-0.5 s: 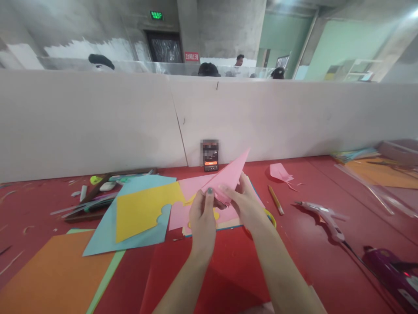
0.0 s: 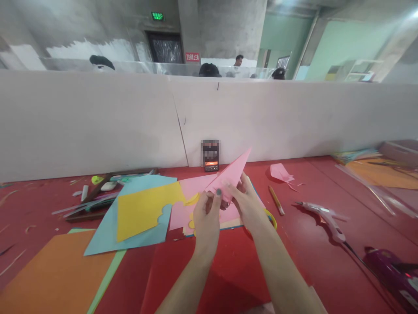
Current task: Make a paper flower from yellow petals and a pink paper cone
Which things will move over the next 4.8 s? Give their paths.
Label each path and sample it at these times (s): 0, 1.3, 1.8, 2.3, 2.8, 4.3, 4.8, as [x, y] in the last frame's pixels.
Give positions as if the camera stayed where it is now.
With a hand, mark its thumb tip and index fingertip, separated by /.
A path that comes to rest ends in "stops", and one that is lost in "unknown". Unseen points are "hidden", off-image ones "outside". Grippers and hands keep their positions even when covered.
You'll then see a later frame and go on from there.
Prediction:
pink paper cone: [230, 176] [235, 178] [240, 174] [239, 175] [235, 176] stops
left hand: [219, 191]/[220, 204] [214, 193]/[223, 203] [220, 195]/[231, 203] [226, 195]/[225, 206] [225, 194]/[227, 200] [225, 196]/[228, 200] [224, 195]/[225, 206]
right hand: [227, 182]/[232, 175] [238, 179]/[234, 168] [233, 180]/[238, 164] [230, 183]/[234, 163] [226, 184]/[234, 162] [223, 183]/[230, 176] [223, 183]/[231, 177]

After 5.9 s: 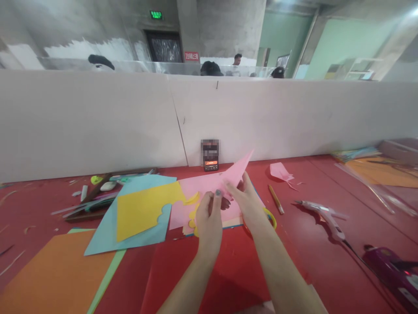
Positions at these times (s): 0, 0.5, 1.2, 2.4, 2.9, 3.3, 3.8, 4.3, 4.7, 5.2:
pink paper cone: [234, 174] [233, 175] [231, 175] [227, 176] [231, 176] [233, 176] [230, 176] [228, 176] [224, 178] [229, 178]
left hand: [219, 192]/[224, 204] [226, 196]/[226, 205] [221, 194]/[225, 207] [225, 194]/[227, 200] [222, 194]/[230, 206] [221, 195]/[225, 208] [220, 193]/[225, 205] [215, 195]/[222, 207] [208, 195]/[216, 210] [214, 193]/[220, 208]
right hand: [225, 181]/[233, 173] [230, 179]/[233, 175] [224, 183]/[229, 173] [228, 177]/[227, 176] [231, 178]/[230, 176] [234, 176]/[232, 177] [231, 177]/[232, 179] [226, 179]/[228, 180] [219, 184]/[222, 179] [222, 183]/[228, 173]

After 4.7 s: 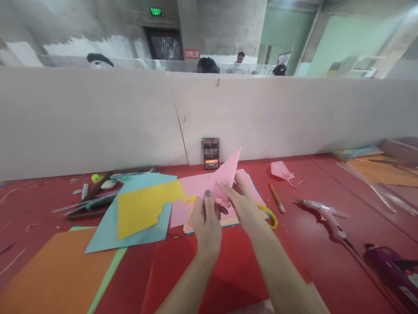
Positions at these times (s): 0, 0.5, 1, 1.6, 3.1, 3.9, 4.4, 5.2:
pink paper cone: [225, 176] [230, 176] [235, 176] [237, 173] [234, 172] [231, 175] [231, 175] [234, 172]
left hand: [209, 194]/[217, 208] [215, 192]/[220, 206] [228, 198]/[235, 207] [228, 194]/[229, 206] [222, 194]/[225, 210] [226, 195]/[232, 207] [228, 194]/[230, 207] [232, 195]/[235, 208]
right hand: [220, 182]/[223, 177] [222, 181]/[229, 171] [234, 176]/[233, 167] [232, 176]/[237, 161] [226, 179]/[232, 166] [227, 182]/[229, 170] [227, 182]/[229, 170] [228, 187]/[229, 173]

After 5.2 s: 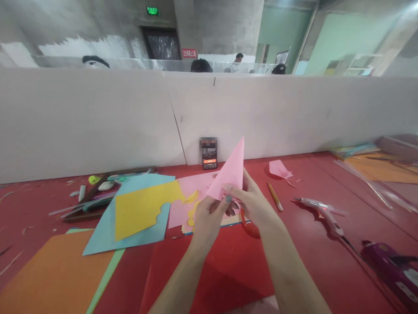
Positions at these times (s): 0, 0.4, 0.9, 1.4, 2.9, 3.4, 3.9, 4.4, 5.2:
left hand: [230, 195]/[232, 208] [229, 196]/[230, 210] [219, 190]/[223, 201] [215, 190]/[220, 204] [229, 195]/[230, 207] [230, 199]/[232, 211] [230, 196]/[237, 218] [225, 193]/[229, 210] [223, 192]/[228, 208]
right hand: [225, 187]/[226, 173] [224, 186]/[225, 172] [221, 182]/[226, 171] [224, 179]/[228, 172] [226, 187]/[240, 154] [231, 177]/[233, 157] [229, 177]/[229, 164] [232, 177]/[237, 158] [225, 185]/[228, 163]

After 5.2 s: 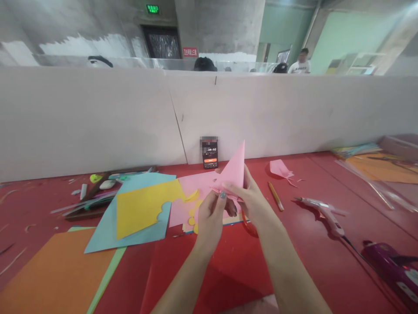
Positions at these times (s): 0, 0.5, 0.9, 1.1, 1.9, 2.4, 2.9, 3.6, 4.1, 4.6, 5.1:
left hand: [224, 192]/[229, 207] [219, 192]/[226, 206] [215, 194]/[221, 208] [213, 193]/[217, 207] [220, 193]/[224, 207] [224, 195]/[229, 202] [222, 192]/[223, 207] [213, 186]/[214, 197] [213, 187]/[215, 198] [212, 187]/[215, 198] [210, 185]/[213, 195]
right hand: [226, 184]/[229, 162] [222, 186]/[228, 161] [219, 185]/[232, 158] [216, 186]/[227, 159] [224, 181]/[232, 158] [223, 180]/[228, 160] [236, 171]/[226, 162] [231, 174]/[230, 171] [231, 174]/[229, 172] [231, 175]/[230, 171] [228, 177]/[229, 173]

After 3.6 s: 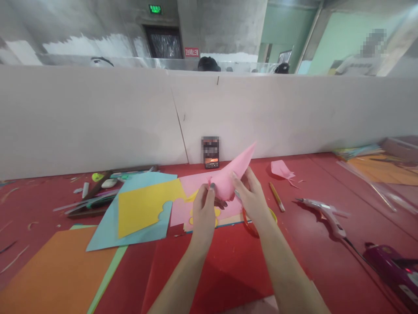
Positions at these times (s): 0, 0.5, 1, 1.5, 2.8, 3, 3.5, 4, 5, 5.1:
pink paper cone: [231, 175] [231, 175] [232, 175] [229, 176] [211, 203] [212, 205] [211, 214] [211, 217] [215, 224] [216, 225]
left hand: [215, 186]/[216, 197] [215, 186]/[216, 197] [214, 186]/[216, 197] [211, 185]/[214, 195] [205, 183]/[205, 192] [203, 181]/[204, 192] [204, 182]/[203, 192] [206, 183]/[204, 197] [213, 185]/[206, 199] [213, 186]/[206, 199]
right hand: [233, 174]/[232, 171] [233, 174]/[231, 171] [233, 175]/[232, 171] [230, 177]/[230, 172] [224, 183]/[220, 175] [226, 182]/[220, 175] [224, 185]/[219, 177] [222, 187]/[222, 192] [221, 189]/[228, 200] [222, 188]/[232, 200]

